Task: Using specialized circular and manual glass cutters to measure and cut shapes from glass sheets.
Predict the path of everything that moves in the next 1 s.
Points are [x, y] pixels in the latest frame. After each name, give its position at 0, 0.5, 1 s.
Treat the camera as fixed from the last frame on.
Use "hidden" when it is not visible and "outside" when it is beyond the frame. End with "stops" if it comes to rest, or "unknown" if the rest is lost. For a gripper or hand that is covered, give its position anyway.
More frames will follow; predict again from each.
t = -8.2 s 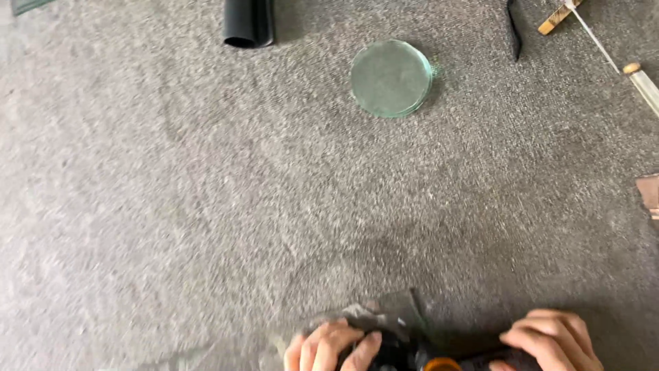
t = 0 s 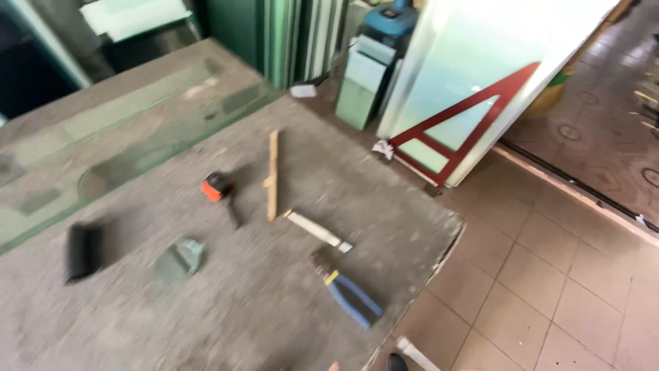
thin oil swab stick: hidden [481, 224] [423, 233]

